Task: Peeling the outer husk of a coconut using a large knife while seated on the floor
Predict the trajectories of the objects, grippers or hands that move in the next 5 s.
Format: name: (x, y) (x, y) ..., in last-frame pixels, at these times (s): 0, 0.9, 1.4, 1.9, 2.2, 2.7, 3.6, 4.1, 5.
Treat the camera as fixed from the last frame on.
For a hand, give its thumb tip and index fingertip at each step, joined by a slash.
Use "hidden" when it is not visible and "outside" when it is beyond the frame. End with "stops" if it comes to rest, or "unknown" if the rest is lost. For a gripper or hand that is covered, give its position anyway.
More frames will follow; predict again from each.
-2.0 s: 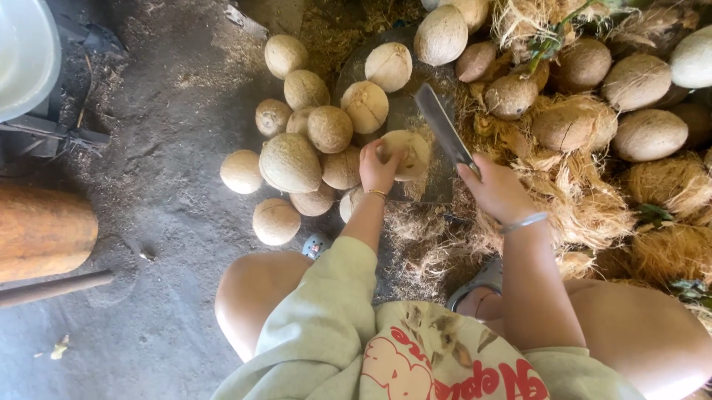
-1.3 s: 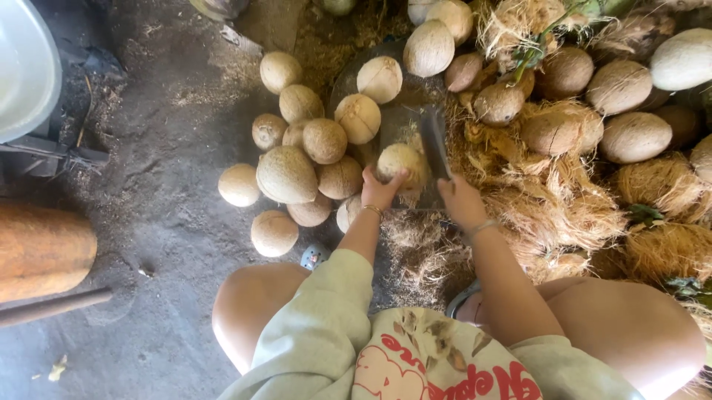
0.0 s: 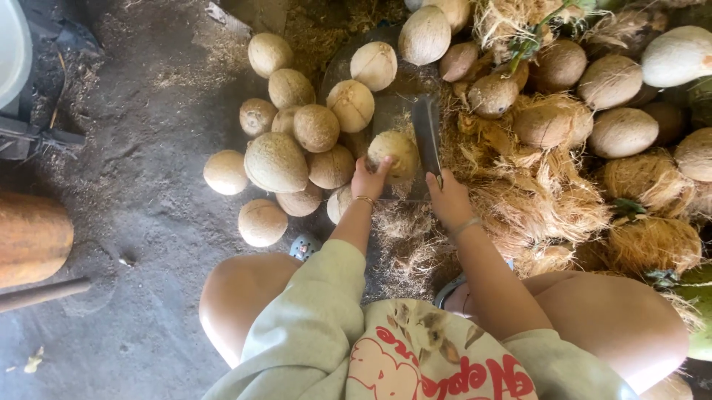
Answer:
pale husked coconut: (393, 156) (396, 157) (392, 155) (395, 154) (391, 164) (391, 163) (392, 164) (393, 170) (390, 164)
large steel cleaver: (428, 141) (432, 136) (429, 143) (428, 152) (420, 158) (416, 150) (435, 142) (441, 132) (422, 140)
left hand: (394, 160)/(369, 157) (387, 151)/(378, 143) (383, 150)/(374, 142) (408, 160)/(376, 138) (407, 177)/(377, 144) (404, 166)/(372, 141) (409, 171)/(376, 143) (401, 164)/(366, 155) (405, 162)/(370, 153)
right hand: (430, 173)/(433, 186) (433, 172)/(439, 179) (425, 174)/(431, 181) (423, 184)/(425, 199) (418, 190)/(422, 202) (417, 181)/(422, 188) (434, 169)/(431, 181) (434, 165)/(446, 170) (423, 175)/(425, 186)

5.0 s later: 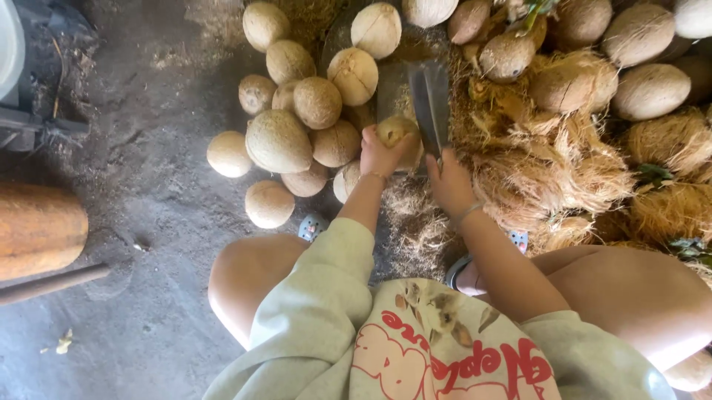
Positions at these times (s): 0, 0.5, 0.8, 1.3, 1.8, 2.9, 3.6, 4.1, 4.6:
large steel cleaver: (431, 114) (437, 117) (428, 118) (428, 119) (442, 119) (430, 127) (430, 115) (424, 127) (433, 164)
left hand: (414, 138)/(376, 130) (404, 138)/(369, 134) (402, 137)/(369, 132) (401, 135)/(371, 128) (398, 135)/(370, 126) (398, 137)/(381, 124) (392, 133)/(374, 125) (393, 134)/(367, 126) (401, 130)/(382, 125)
right hand: (432, 152)/(436, 163) (432, 152)/(435, 165) (428, 152)/(430, 167) (428, 156)/(428, 165) (434, 154)/(435, 166) (430, 159)/(437, 174) (434, 151)/(443, 165) (429, 163)/(435, 152) (446, 133)/(452, 107)

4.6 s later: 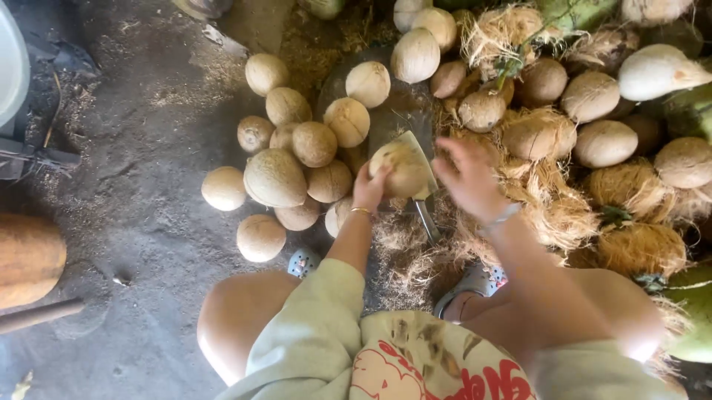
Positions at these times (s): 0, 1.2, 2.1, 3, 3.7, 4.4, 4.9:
pale husked coconut: (399, 170) (384, 153) (389, 155) (389, 158) (392, 158) (386, 150) (385, 150)
left hand: (392, 164)/(375, 160) (370, 160)/(353, 132) (349, 136)/(377, 146) (351, 148)/(358, 144) (362, 153)/(368, 127) (374, 151)/(352, 122) (373, 149)/(352, 125)
right hand: (432, 163)/(437, 142) (424, 161)/(419, 155) (452, 131)/(444, 126) (450, 139)/(445, 141) (445, 155)/(441, 151) (435, 155)/(432, 150) (463, 127)/(456, 124)

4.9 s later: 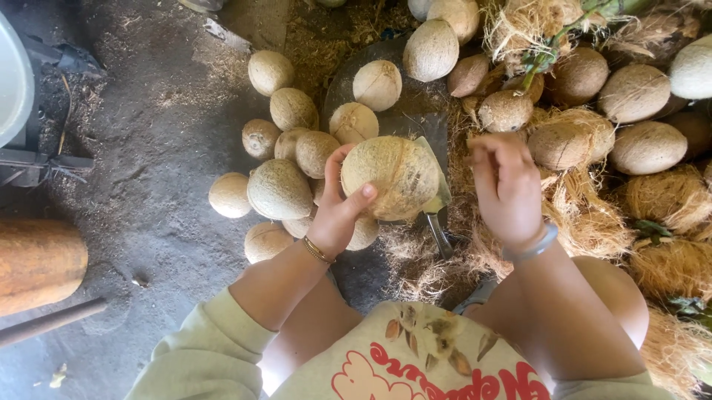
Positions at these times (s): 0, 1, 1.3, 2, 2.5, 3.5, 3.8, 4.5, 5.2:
left hand: (375, 182)/(354, 144) (368, 169)/(347, 147) (370, 169)/(347, 155) (369, 181)/(360, 140) (377, 183)/(371, 150) (381, 187)/(353, 159) (387, 185)/(349, 161) (388, 187)/(351, 168) (387, 181)/(349, 170)
right hand: (480, 149)/(472, 145) (436, 184)/(433, 178) (434, 176)/(433, 174) (405, 208)/(422, 153) (409, 208)/(420, 176) (440, 191)/(431, 173) (435, 193)/(428, 184) (454, 168)/(446, 166) (428, 183)/(429, 184)

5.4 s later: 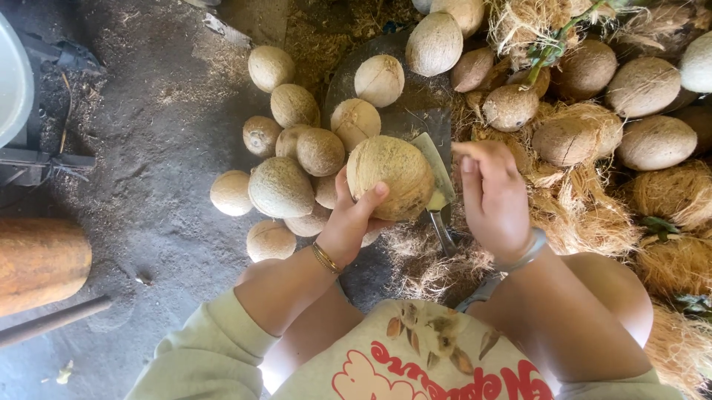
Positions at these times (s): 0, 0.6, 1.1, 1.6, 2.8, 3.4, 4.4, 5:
pale husked coconut: (390, 178) (391, 179) (398, 183) (404, 189) (412, 201) (401, 179) (384, 170) (396, 176)
large steel cleaver: (437, 187) (437, 187) (437, 187) (437, 187) (437, 187) (437, 187) (425, 175) (429, 186)
left hand: (388, 179)/(352, 163) (398, 188)/(353, 161) (414, 202)/(369, 155) (411, 209)/(375, 151) (416, 239)/(385, 159) (407, 165)/(384, 156) (386, 167)/(365, 143) (396, 167)/(384, 154)
right hand: (465, 161)/(455, 156) (437, 179)/(437, 178) (450, 167)/(443, 165) (461, 161)/(455, 161) (448, 163)/(450, 160) (410, 171)/(414, 159) (431, 202)/(432, 206) (429, 218)/(436, 204)

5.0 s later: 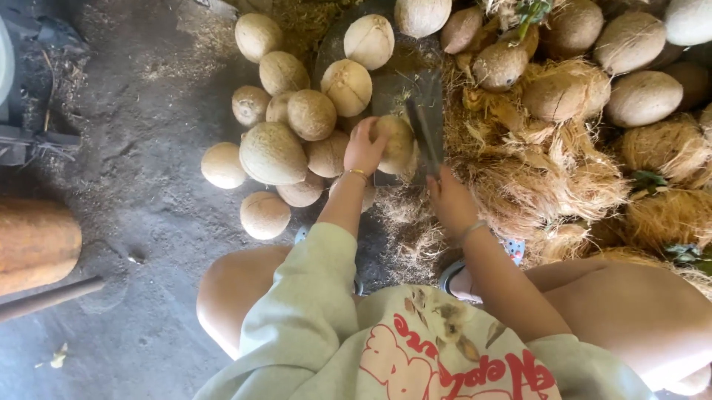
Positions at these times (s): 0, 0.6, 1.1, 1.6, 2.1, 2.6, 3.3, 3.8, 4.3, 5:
large steel cleaver: (425, 136) (425, 117) (406, 131) (411, 119) (402, 131) (426, 124) (415, 136) (411, 118) (412, 126) (417, 126)
left hand: (390, 134)/(378, 121) (390, 141)/(367, 115) (392, 135)/(365, 117) (390, 136)/(363, 119) (393, 137)/(364, 118) (388, 138)/(361, 120) (400, 166)/(370, 118) (400, 153)/(378, 113) (403, 165)/(375, 112) (403, 169)/(379, 117)
right hand: (425, 179)/(432, 166) (427, 163)/(429, 152) (415, 170)/(422, 154) (416, 163)/(422, 150) (413, 169)/(417, 161) (424, 162)/(428, 177) (418, 174)/(423, 181) (419, 164)/(421, 171) stops

